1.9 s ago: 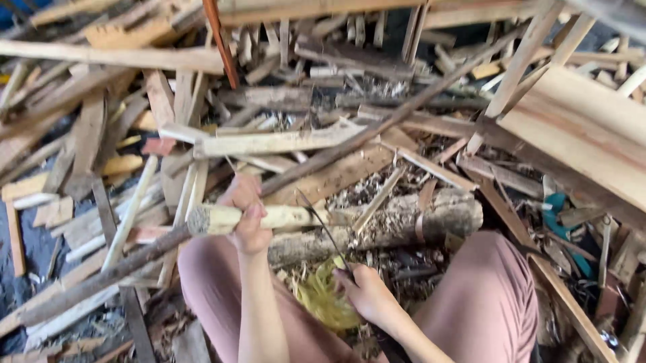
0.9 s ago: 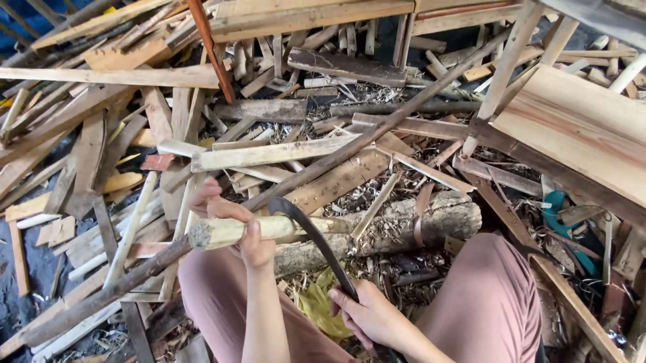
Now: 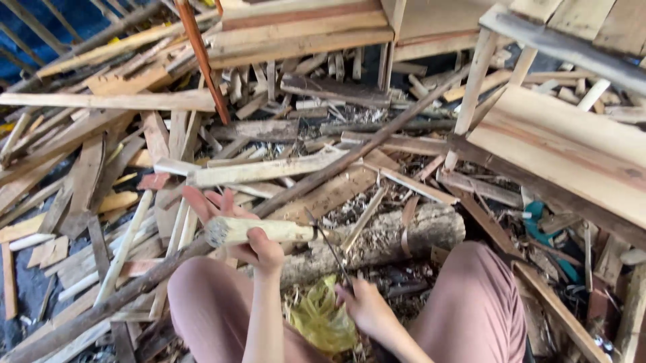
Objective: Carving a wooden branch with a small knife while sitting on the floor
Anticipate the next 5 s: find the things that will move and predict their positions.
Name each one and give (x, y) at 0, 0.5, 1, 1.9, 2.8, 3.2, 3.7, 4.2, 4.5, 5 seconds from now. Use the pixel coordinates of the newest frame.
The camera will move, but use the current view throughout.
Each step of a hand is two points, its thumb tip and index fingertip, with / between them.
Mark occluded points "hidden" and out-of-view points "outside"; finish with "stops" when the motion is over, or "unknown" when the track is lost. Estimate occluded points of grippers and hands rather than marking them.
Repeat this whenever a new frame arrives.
pale carved wooden branch: (262, 231) (258, 232) (246, 240) (252, 251) (240, 253) (242, 251) (241, 254) (249, 255) (245, 254) (244, 257)
dark curved knife: (344, 274) (347, 278) (342, 289) (340, 305) (333, 291) (328, 292) (332, 313) (340, 289) (333, 307) (336, 285)
left hand: (253, 229)/(226, 191) (254, 222)/(232, 190) (265, 231)/(268, 237) (278, 236)/(269, 246) (251, 246)/(246, 253) (248, 243)/(241, 254) (252, 245)/(245, 255) (258, 243)/(254, 256) (247, 242)/(245, 255) (243, 246)/(238, 261)
right hand: (338, 289)/(341, 305) (342, 286)/(345, 308) (336, 305)/(335, 326) (327, 315)/(336, 351) (326, 309)/(333, 338) (326, 312)/(332, 338) (327, 333)/(339, 354) (337, 304)/(343, 330) (326, 327)/(336, 355) (332, 300)/(335, 327)

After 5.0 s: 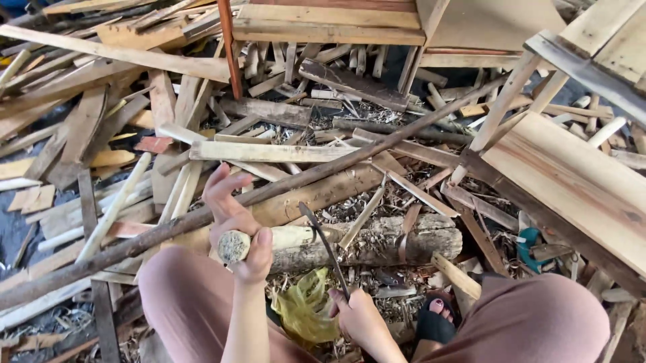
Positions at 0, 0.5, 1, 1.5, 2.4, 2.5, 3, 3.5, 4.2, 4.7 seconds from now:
pale carved wooden branch: (268, 240) (262, 234) (261, 235) (259, 230) (252, 230) (261, 231) (265, 237) (261, 235) (269, 236) (283, 238)
dark curved knife: (340, 277) (327, 288) (337, 278) (344, 274) (318, 300) (333, 288) (340, 278) (325, 299) (325, 308) (338, 300)
left hand: (270, 228)/(260, 243) (260, 218)/(253, 235) (256, 219)/(251, 234) (252, 217)/(246, 228) (238, 216)/(233, 229) (251, 220)/(247, 229) (261, 235)/(257, 245) (260, 226)/(250, 240) (242, 261)/(242, 220) (246, 251)/(261, 227)
right hand: (334, 291)/(334, 319) (322, 314)/(323, 336) (330, 291)/(332, 319) (334, 283)/(334, 309) (317, 321)/(320, 345) (327, 303)/(326, 322) (332, 292)/(330, 315) (321, 319)/(325, 343) (324, 325)/(325, 344) (336, 323)/(333, 337)

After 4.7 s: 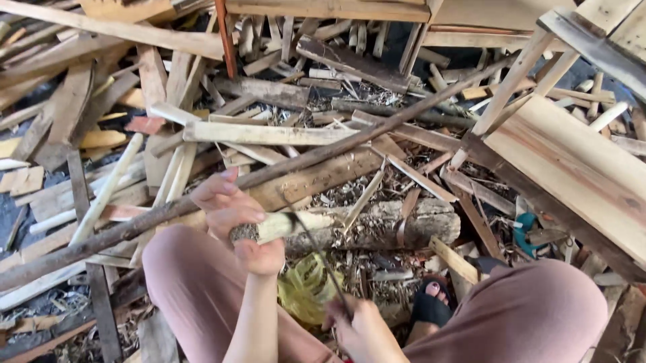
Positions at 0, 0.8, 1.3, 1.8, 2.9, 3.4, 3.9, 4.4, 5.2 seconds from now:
pale carved wooden branch: (281, 226) (274, 222) (274, 221) (276, 223) (276, 221) (278, 219) (274, 219) (265, 219) (264, 220)
dark curved knife: (336, 288) (340, 265) (340, 261) (333, 281) (329, 289) (336, 276) (355, 262) (338, 270) (340, 267)
left hand: (244, 239)/(258, 215) (218, 236)/(237, 208) (209, 232)/(223, 212) (211, 232)/(227, 215) (204, 236)/(228, 219) (205, 235)/(232, 220) (197, 231)/(217, 215) (189, 235)/(222, 211) (193, 234)/(223, 210)
right hand: (334, 311)/(331, 324) (334, 280)/(334, 303) (334, 274)/(329, 297) (326, 294)/(321, 305) (330, 303)/(326, 317) (331, 295)/(328, 308) (351, 271)/(350, 287) (333, 287)/(329, 299) (332, 288)/(326, 301)

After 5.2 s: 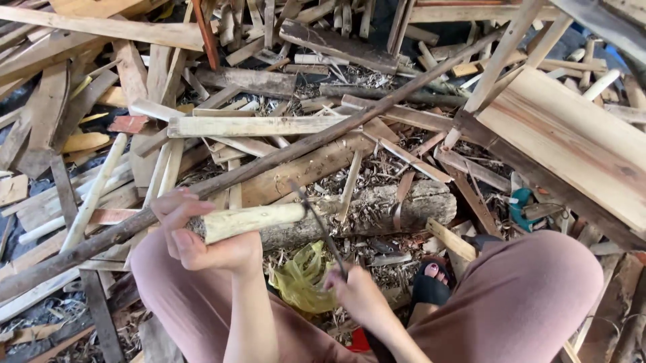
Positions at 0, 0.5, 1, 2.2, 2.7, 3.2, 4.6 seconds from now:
pale carved wooden branch: (252, 219) (248, 214) (257, 208) (252, 205) (241, 217) (220, 189) (204, 185)
dark curved knife: (337, 258) (325, 278) (336, 262) (342, 264) (347, 252) (321, 250) (300, 249)
left hand: (177, 240)/(209, 211) (163, 234)/(200, 203) (174, 226)/(206, 198) (186, 233)/(240, 191) (170, 258)/(231, 218) (197, 194)/(233, 166) (106, 214)/(166, 171)
right hand: (330, 279)/(325, 293) (324, 297)/(322, 312) (328, 277)/(326, 296) (328, 276)/(327, 295) (335, 259)/(333, 275) (308, 260)/(307, 286) (293, 250)/(296, 278)

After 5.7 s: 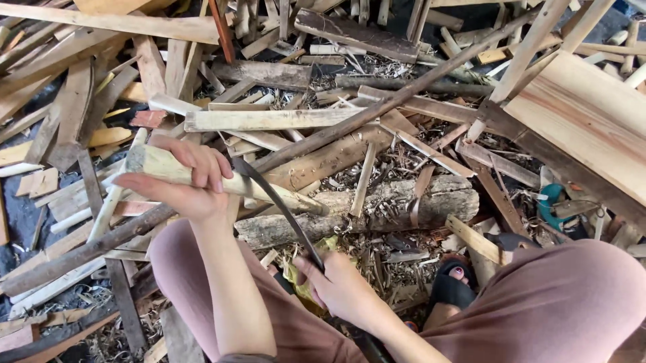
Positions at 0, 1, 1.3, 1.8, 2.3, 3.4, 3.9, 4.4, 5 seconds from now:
pale carved wooden branch: (226, 182) (225, 194) (226, 200) (223, 199) (221, 200) (225, 207) (224, 207) (233, 193) (218, 195)
dark curved knife: (311, 250) (330, 242) (317, 255) (319, 261) (327, 248) (325, 250) (327, 248) (323, 254) (338, 243)
left hand: (121, 196)/(189, 166) (119, 220)/(184, 186) (120, 236)/(185, 198) (116, 239)/(182, 197) (114, 244)/(174, 192) (117, 214)/(153, 203) (115, 216)/(151, 203) (225, 170)/(239, 194) (197, 167)/(195, 178)
right hand: (297, 261)/(302, 290) (324, 249)/(321, 258) (309, 266)/(310, 291) (310, 273)/(312, 290) (316, 254)/(316, 274) (313, 256)/(318, 284) (315, 254)/(321, 281) (318, 268)/(313, 284) (327, 247)/(331, 271)

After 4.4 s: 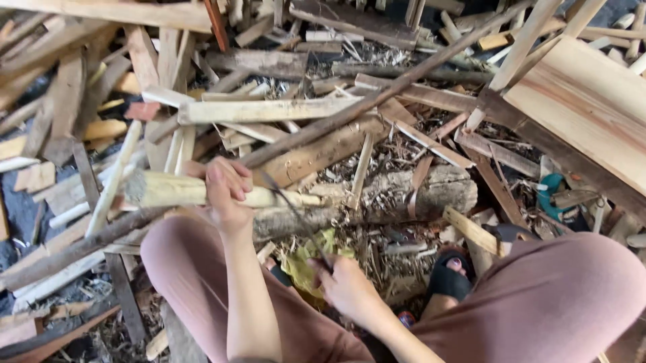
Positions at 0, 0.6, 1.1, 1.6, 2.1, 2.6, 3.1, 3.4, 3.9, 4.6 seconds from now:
pale carved wooden branch: (224, 194) (209, 196) (211, 194) (209, 187) (221, 193) (219, 194) (225, 195) (222, 192) (215, 196) (221, 191)
dark curved knife: (320, 252) (336, 239) (337, 240) (339, 240) (323, 245) (319, 253) (323, 243) (335, 238) (312, 247) (325, 243)
left hand: (215, 170)/(231, 195) (187, 168)/(185, 179) (182, 167)/(182, 176) (195, 161)/(186, 161) (215, 170)/(208, 179) (193, 168)/(191, 179) (220, 177)/(212, 189) (221, 170)/(204, 158) (183, 171)/(186, 179) (193, 170)/(202, 180)
right hand: (315, 266)/(310, 282) (325, 244)/(329, 267) (330, 244)/(335, 267) (330, 243)/(336, 267) (316, 255)/(315, 272) (307, 263)/(314, 286) (313, 254)/(315, 274) (326, 244)/(330, 268) (308, 260)/(304, 267) (317, 255)/(322, 268)

